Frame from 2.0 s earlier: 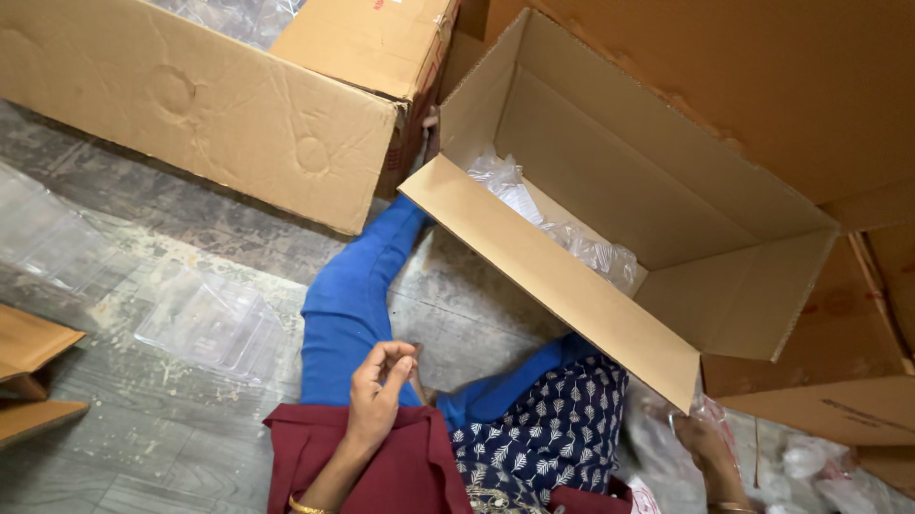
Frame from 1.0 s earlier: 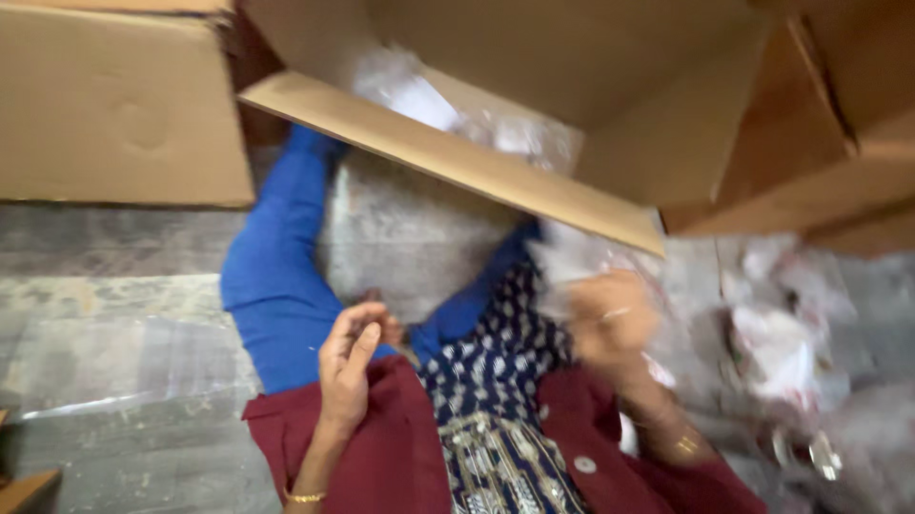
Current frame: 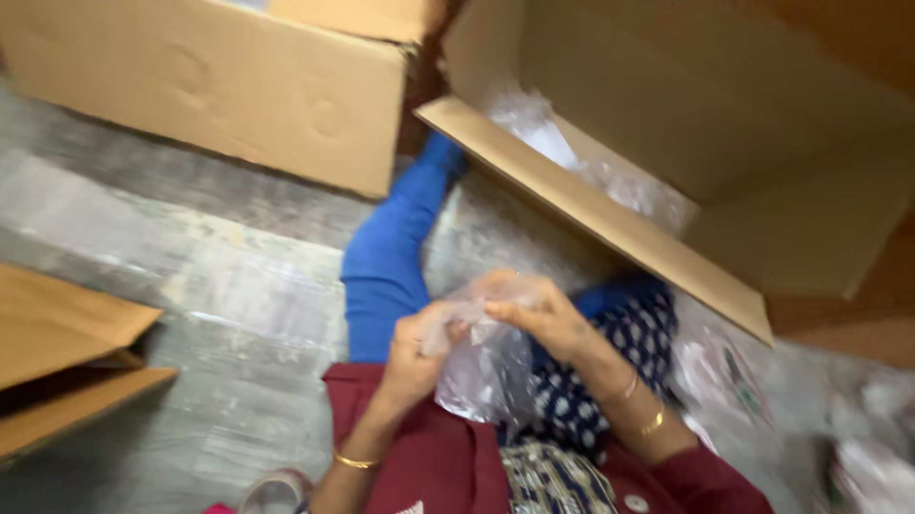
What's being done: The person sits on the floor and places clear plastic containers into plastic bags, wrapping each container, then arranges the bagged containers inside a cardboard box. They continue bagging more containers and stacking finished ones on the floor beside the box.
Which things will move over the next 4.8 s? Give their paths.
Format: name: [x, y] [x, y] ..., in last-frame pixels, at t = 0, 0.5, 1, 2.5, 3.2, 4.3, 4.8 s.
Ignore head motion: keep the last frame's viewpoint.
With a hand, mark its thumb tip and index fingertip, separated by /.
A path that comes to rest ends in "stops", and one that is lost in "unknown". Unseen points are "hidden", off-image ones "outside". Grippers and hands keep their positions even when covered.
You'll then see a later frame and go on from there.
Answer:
bunch of clear plastic bags: [483, 357] [487, 354] [497, 434] [490, 389] [459, 399] [470, 376] [462, 393]
left hand: [460, 322]/[462, 310] [382, 337]/[391, 322] [426, 426]/[430, 384] [440, 375]/[427, 374] [418, 394]/[420, 386] [421, 361]/[410, 348] [415, 382]/[415, 377]
right hand: [493, 309]/[477, 285] [502, 285]/[500, 299] unknown

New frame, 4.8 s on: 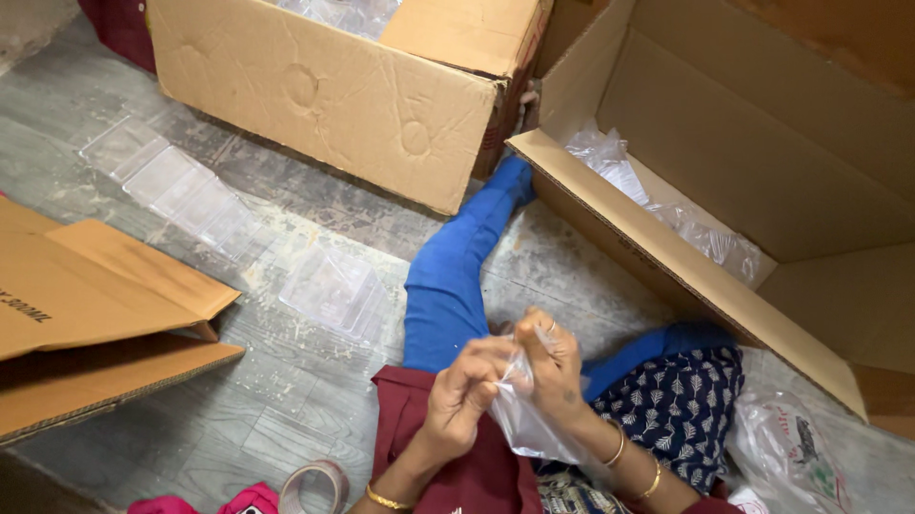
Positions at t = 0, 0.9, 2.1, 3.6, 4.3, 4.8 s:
bunch of clear plastic bags: [536, 407] [559, 305] [484, 362] [575, 385] [760, 228] [540, 329]
clear plastic container: hidden hidden [350, 304] [517, 381] [651, 166] hidden
clear plastic bag: hidden [435, 357] [407, 331] [507, 372] [660, 164] hidden
left hand: [495, 386]/[493, 382] [353, 356]/[341, 346] [346, 328]/[357, 332] [438, 337]/[458, 349] [394, 334]/[397, 326] [472, 326]/[454, 283]
right hand: [524, 328]/[521, 348] [453, 294]/[474, 295] [434, 284]/[442, 309] [499, 296]/[497, 303] [713, 128]/[722, 128] [532, 288]/[530, 280]

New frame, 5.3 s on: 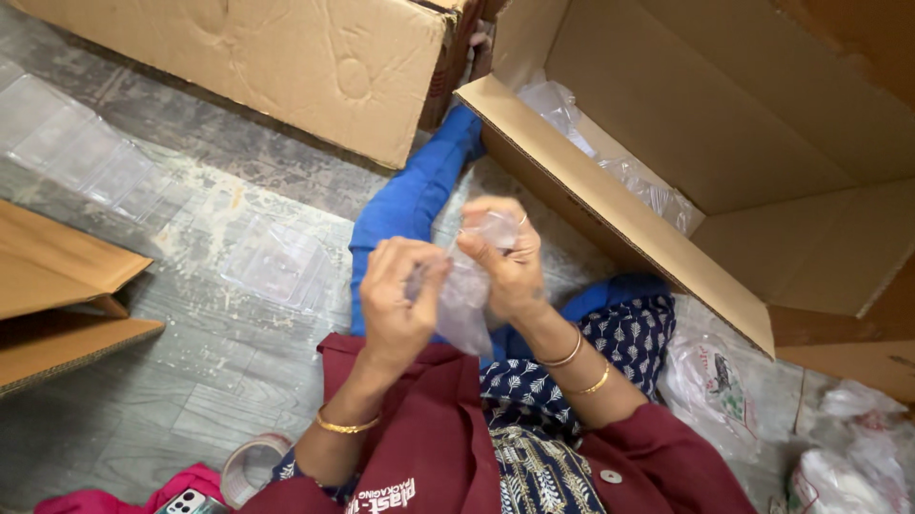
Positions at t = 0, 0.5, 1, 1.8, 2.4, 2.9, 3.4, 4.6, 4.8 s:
bunch of clear plastic bags: [469, 286] [463, 318] [451, 333] [463, 253] [416, 286] [519, 293] [467, 312] [670, 204] [637, 203]
clear plastic container: hidden hidden hidden [273, 257] [294, 258] [401, 293] [395, 267] hidden hidden
clear plastic bag: hidden hidden hidden [341, 282] [320, 280] [405, 305] [394, 270] hidden hidden
left hand: [440, 260]/[433, 259] [434, 293]/[437, 290] [382, 271]/[392, 279] [290, 306]/[269, 304] [264, 300]/[271, 298] [343, 280]/[348, 279] [343, 251]/[345, 255] [307, 298]/[252, 252] [327, 292]/[262, 251]
right hand: [461, 241]/[474, 228] [465, 226]/[438, 237] [453, 232]/[432, 251] [376, 240]/[391, 240] [348, 233]/[352, 241] [432, 248]/[430, 251] [415, 259]/[417, 236] [643, 143]/[656, 129] [637, 178]/[669, 144]

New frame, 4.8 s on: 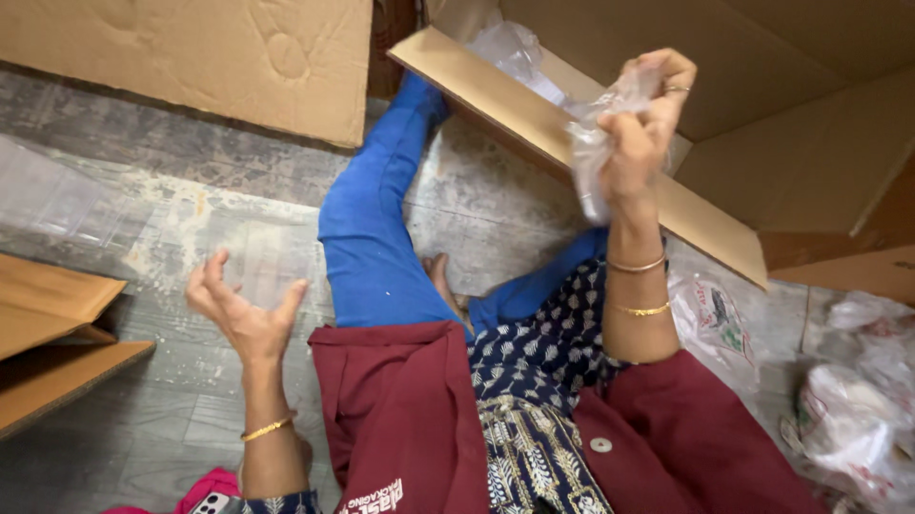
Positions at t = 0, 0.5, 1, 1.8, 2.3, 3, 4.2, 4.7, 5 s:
bunch of clear plastic bags: [608, 143] [511, 232] [462, 307] [472, 306] [478, 311] [474, 314] [531, 332] [530, 331] [508, 306]
clear plastic container: [260, 271] [363, 275] [330, 278] stops
clear plastic bag: hidden hidden hidden hidden hidden hidden [435, 360] [417, 341] [394, 294]
left hand: [311, 284]/[233, 254] [380, 314]/[340, 252] [425, 263]/[411, 258] [406, 252]/[398, 257] [419, 255]/[411, 259] [427, 266]/[422, 266] [347, 319]/[363, 331] [359, 345]/[347, 335] [340, 309]/[326, 308]
right hand: [605, 116]/[634, 72] [498, 202]/[494, 200] [458, 239]/[465, 234] [452, 233]/[463, 228] [456, 231]/[460, 215] [464, 223]/[457, 231] [441, 302]/[477, 312] [455, 291]/[481, 295] [425, 258]/[418, 243]

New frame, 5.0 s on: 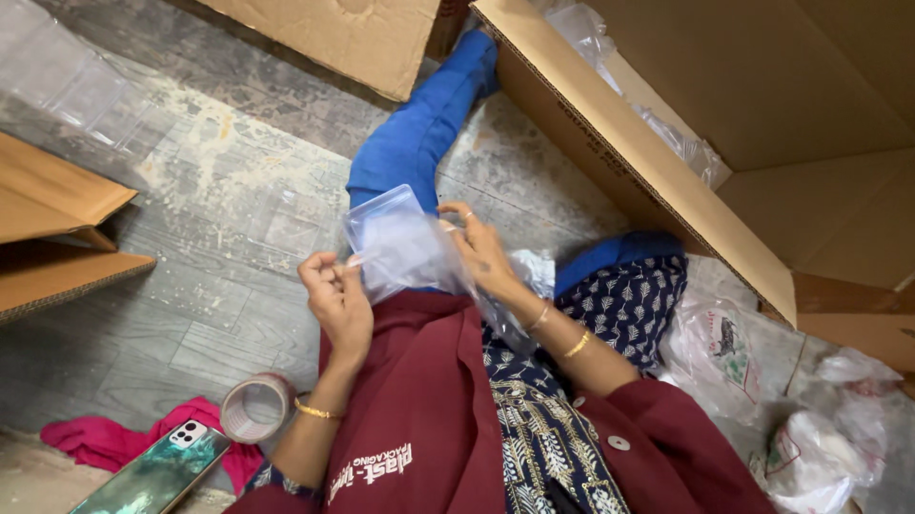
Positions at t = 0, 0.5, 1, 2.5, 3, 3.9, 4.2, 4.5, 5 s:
bunch of clear plastic bags: [518, 293] [479, 262] [495, 258] [759, 149] [615, 209] [470, 255] [470, 263] [470, 263] [475, 317]
clear plastic container: [290, 224] [290, 224] [290, 224] [295, 209] [394, 231] [378, 220] stops
clear plastic bag: [407, 257] [401, 246] [389, 233] hidden hidden hidden hidden hidden hidden
left hand: [351, 261]/[337, 257] [346, 256]/[352, 257] [337, 211]/[339, 217] [328, 240]/[264, 200] [398, 275]/[376, 204] [420, 205]/[426, 218] [451, 221]/[446, 203] [439, 215]/[445, 215] [411, 280]/[405, 272]
right hand: [445, 228]/[441, 211] [451, 246]/[439, 220] [426, 197]/[423, 215] [828, 59]/[785, 75] [585, 141]/[592, 131] [497, 184]/[507, 179] [493, 195]/[501, 192] [506, 191]/[493, 209] [493, 260]/[517, 278]

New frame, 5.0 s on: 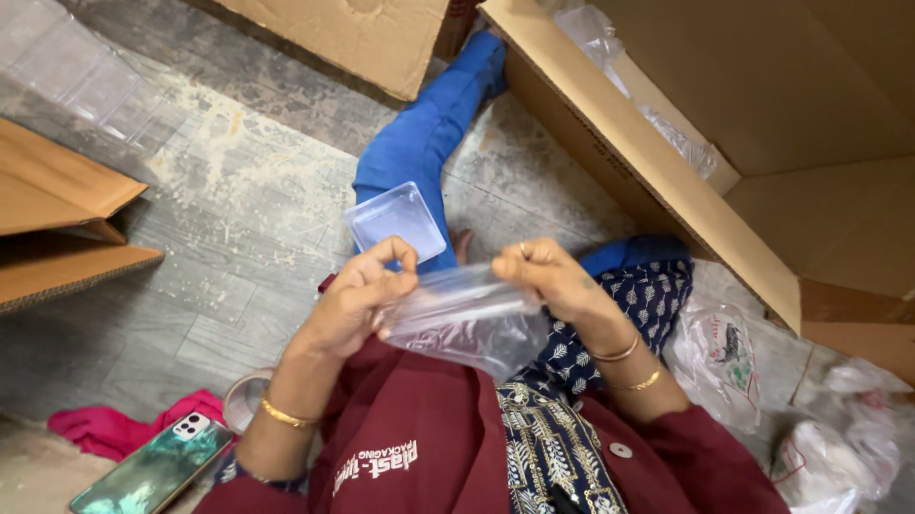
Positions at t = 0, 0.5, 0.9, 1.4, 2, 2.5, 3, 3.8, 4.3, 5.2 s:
bunch of clear plastic bags: [479, 321] [478, 304] [468, 269] [476, 277] [468, 273] [461, 270] [495, 315] hidden hidden hidden
clear plastic container: [395, 228] [395, 228] [395, 228] [402, 213] [404, 219] [417, 241] [521, 302] [547, 236] [711, 199] [703, 223]
clear plastic bag: hidden [425, 282] [400, 253] [398, 222] [390, 212] [385, 227] [439, 273] [401, 184] [544, 165] [606, 222]
open cardboard box: [718, 121] [718, 121] [718, 121] [718, 121] [718, 121] [718, 121] [718, 121] [620, 143] [576, 198] [609, 204]
left hand: [415, 284]/[410, 275] [361, 274]/[354, 265] [344, 245]/[348, 245] [339, 212]/[342, 214] [356, 194]/[342, 190] [345, 188]/[353, 192] [401, 217]/[415, 214] [362, 218]/[342, 158] [541, 153]/[545, 107] [608, 215]/[623, 189]
right hand: [498, 265]/[521, 282] [471, 243]/[485, 246] [442, 241]/[429, 216] [436, 215]/[431, 200] [423, 199]/[430, 180] [436, 174]/[430, 179] [482, 177]/[471, 184] [556, 249]/[569, 212] [531, 328]/[547, 289] [500, 337]/[527, 299]

